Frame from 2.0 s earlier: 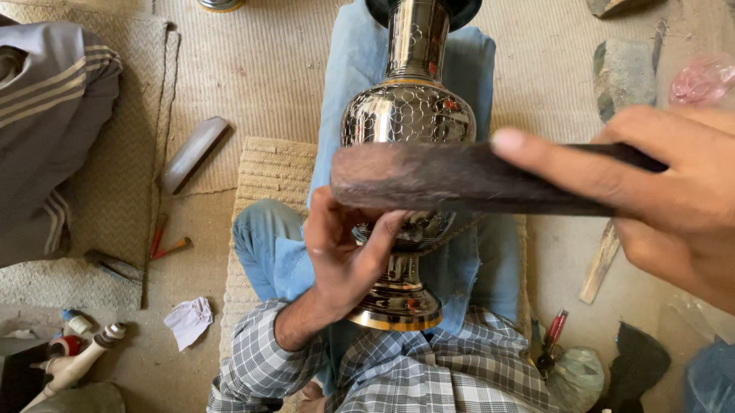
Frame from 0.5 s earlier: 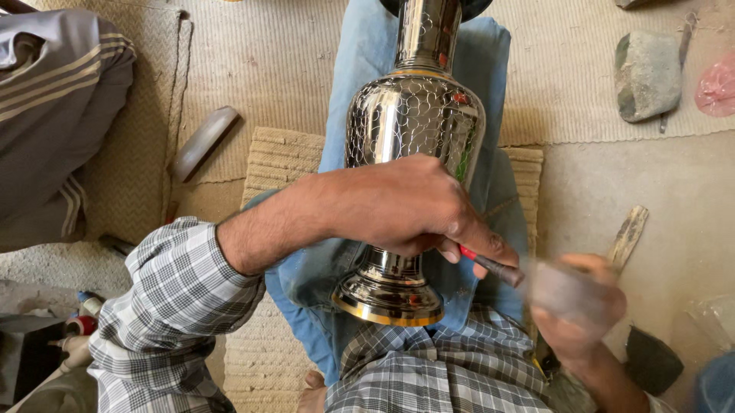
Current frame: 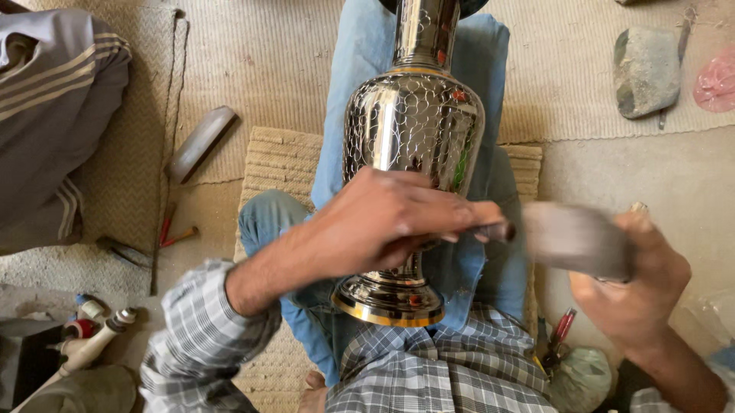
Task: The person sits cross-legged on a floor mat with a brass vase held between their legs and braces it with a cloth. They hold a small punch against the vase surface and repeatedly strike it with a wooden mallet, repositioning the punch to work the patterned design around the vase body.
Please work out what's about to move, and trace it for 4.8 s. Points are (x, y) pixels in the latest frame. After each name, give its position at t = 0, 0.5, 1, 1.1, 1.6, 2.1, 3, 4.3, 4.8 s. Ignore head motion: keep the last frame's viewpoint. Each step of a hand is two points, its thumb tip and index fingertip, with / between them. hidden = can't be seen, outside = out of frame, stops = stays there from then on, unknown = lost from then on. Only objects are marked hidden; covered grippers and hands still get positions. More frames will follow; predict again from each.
dark wooden mallet: (578, 242) (612, 127) (510, 183) (535, 161) (502, 213) (704, 196) (665, 305) (608, 305) (625, 329)
small metal punch with red band: (487, 233) (423, 203) (403, 216) (389, 216) (418, 214) (449, 211) (489, 245) (492, 264) (490, 277)
left hand: (430, 228)/(491, 214) (413, 214)/(432, 182) (406, 219)/(408, 203) (405, 220)/(399, 204) (389, 238)/(345, 212) (422, 225)/(460, 190) (446, 238)/(510, 228) (469, 267)/(528, 275) (464, 270)/(530, 289)
right hand: (579, 248)/(591, 233) (615, 209)/(630, 156) (638, 220)/(566, 147) (644, 200)/(587, 122) (634, 228)/(547, 175) (622, 232)/(642, 223) (595, 269)/(628, 276) (557, 274)/(579, 282) (559, 284)/(613, 291)

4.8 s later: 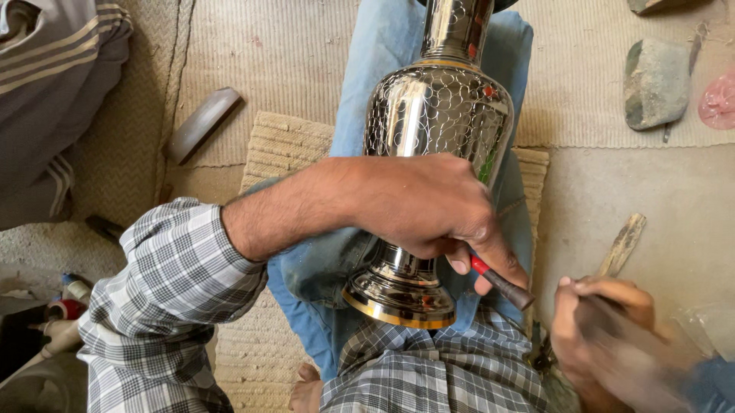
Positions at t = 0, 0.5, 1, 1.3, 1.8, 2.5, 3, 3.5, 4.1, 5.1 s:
dark wooden mallet: (620, 338) (674, 291) (574, 216) (562, 172) (481, 233) (719, 250) (695, 286) (635, 278) (555, 168) (536, 197)
small metal punch with red band: (497, 281) (504, 248) (456, 226) (414, 212) (433, 217) (461, 226) (464, 248) (365, 182) (395, 189) hidden
left hand: (471, 272)/(539, 295) (443, 229)/(498, 236) (437, 226)/(476, 202) (419, 219)/(420, 203) (394, 230)/(381, 209) (436, 231)/(474, 208) (405, 244)/(481, 226) (391, 194)/(395, 183) (408, 205)/(398, 164) (393, 218)/(369, 195)
right hand: (558, 290)/(611, 300) (599, 275)/(629, 270) (626, 250)/(633, 206) (649, 218)/(614, 149) (640, 228)/(522, 187) (624, 252)/(638, 247) (604, 264)/(622, 261) (502, 273)/(534, 257) (537, 255)/(604, 187) (650, 250)/(615, 178)

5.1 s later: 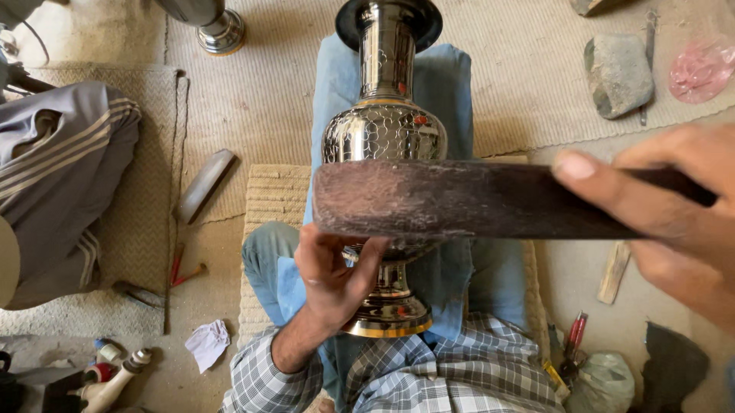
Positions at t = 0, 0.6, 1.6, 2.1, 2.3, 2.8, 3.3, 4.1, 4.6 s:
dark wooden mallet: (500, 200) (463, 221) (585, 302) (551, 326) (554, 261) (624, 184) (571, 239) (550, 267) (657, 243)
small metal punch with red band: hidden hidden (463, 271) (458, 286) (440, 232) (386, 228) (440, 241) (422, 223) (423, 240)
left hand: (380, 241)/(351, 223) (379, 243)/(370, 223) (430, 276)/(485, 264) (431, 282)/(482, 286) (430, 244)/(460, 224) (394, 234)/(394, 216) (407, 250)/(440, 224) (408, 234)/(438, 201) (400, 248)/(427, 221)
right hand: (622, 232)/(557, 170) (597, 245)/(518, 185) (511, 291)/(528, 284) (510, 283)/(527, 283) (504, 279)/(541, 261) (555, 254)/(588, 217) (581, 276)/(609, 224) (542, 293)/(591, 262) (576, 267)/(594, 254)

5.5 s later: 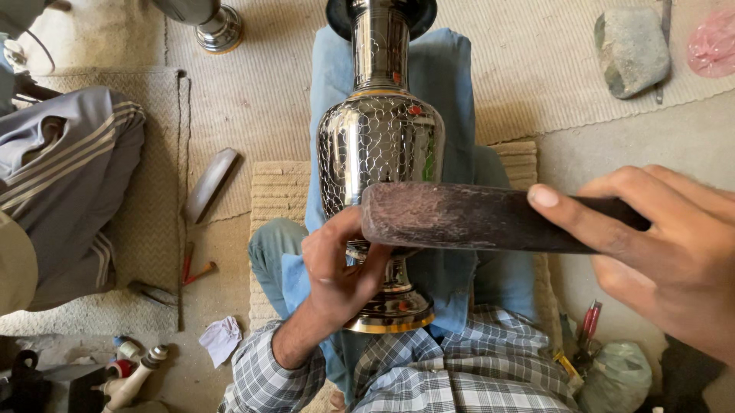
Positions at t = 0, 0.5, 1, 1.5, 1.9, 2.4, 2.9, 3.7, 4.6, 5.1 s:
dark wooden mallet: (500, 218) (505, 228) (539, 209) (475, 234) (482, 225) (503, 217) (528, 232) (513, 279) (605, 203) (482, 243)
small metal punch with red band: hidden hidden (381, 233) hidden hidden hidden (450, 223) (464, 267) (406, 232) (392, 237)
left hand: (390, 229)/(369, 215) (388, 246)/(382, 217) (390, 229)/(380, 219) (380, 250)/(353, 237) (386, 237)/(353, 234) (388, 237)/(387, 225) (426, 241)/(462, 208) (439, 275)/(490, 267) (386, 244)/(408, 212) (385, 251)/(370, 232)
right hand: (608, 246)/(538, 187) (607, 243)/(580, 184) (610, 242)/(605, 205) (598, 257)/(502, 212) (609, 243)/(510, 202) (606, 249)/(547, 184) (554, 272)/(577, 221) (500, 289)/(519, 282) (552, 254)/(598, 215) (597, 258)/(513, 209)

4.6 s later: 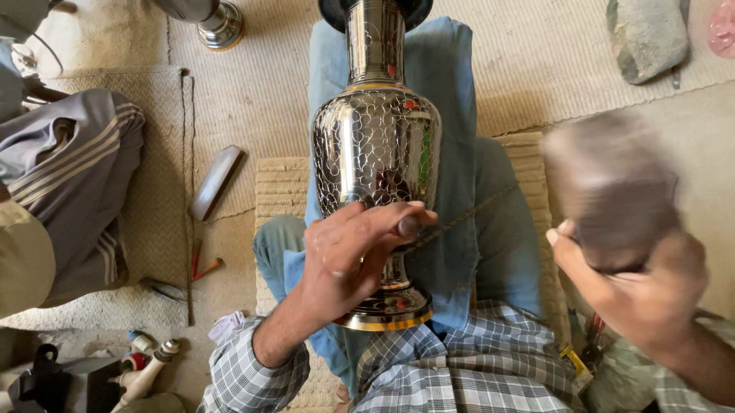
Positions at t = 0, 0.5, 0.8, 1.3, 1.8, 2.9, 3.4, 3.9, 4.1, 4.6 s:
dark wooden mallet: (614, 195) (485, 238) (521, 227) (544, 211) (521, 232) (565, 287) (576, 220) (568, 165) (496, 204) (498, 215)
small metal punch with red band: (407, 227) (393, 232) (385, 235) (372, 240) (416, 231) (418, 210) (385, 186) (377, 215) hidden hidden
left hand: (387, 239)/(408, 207) (387, 246)/(371, 228) (374, 240)/(357, 224) (381, 232)/(367, 223) (396, 243)/(404, 221) (405, 218)/(425, 193) (392, 206)/(379, 169) (388, 217)/(377, 198) (369, 231)/(365, 211) (378, 239)/(356, 225)
right hand: (558, 248)/(606, 207) (605, 252)/(515, 203) (633, 244)/(574, 183) (614, 236)/(573, 187) (592, 264)/(559, 201) (500, 285)/(517, 276) (519, 277)/(557, 251) (602, 214)/(594, 200) (592, 235)/(589, 173) (593, 225)/(539, 181)

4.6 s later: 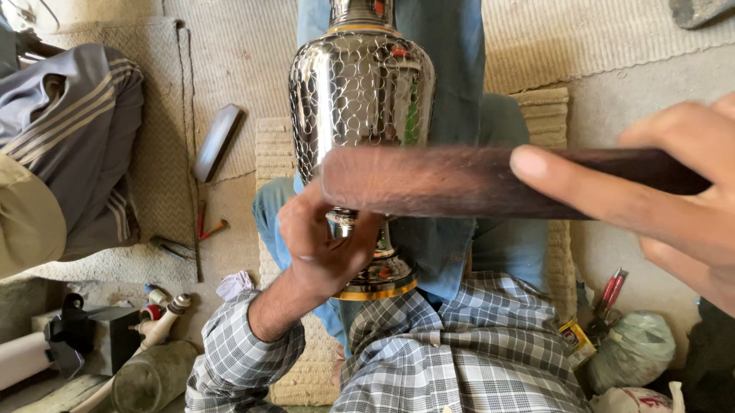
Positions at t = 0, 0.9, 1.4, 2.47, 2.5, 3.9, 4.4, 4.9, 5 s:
dark wooden mallet: (500, 182) (507, 153) (515, 186) (551, 225) (576, 230) (539, 201) (577, 192) (538, 195) (621, 181)
small metal punch with red band: hidden hidden hidden (468, 214) (468, 216) (481, 178) (441, 171) (458, 195) (464, 186)
left hand: (375, 205)/(349, 189) (374, 197)/(359, 188) (378, 192)/(371, 175) (434, 214)/(493, 201) (438, 217)/(493, 205) (430, 178)/(481, 174) (411, 189)/(446, 150) (424, 199)/(480, 172) (413, 192)/(472, 166)
right hand: (609, 195)/(546, 144) (637, 199)/(582, 158) (613, 206)/(572, 145) (503, 253)/(558, 218) (503, 254)/(556, 221) (509, 248)/(549, 218) (541, 228)/(610, 191) (558, 231)/(635, 188) (556, 227)/(615, 189)

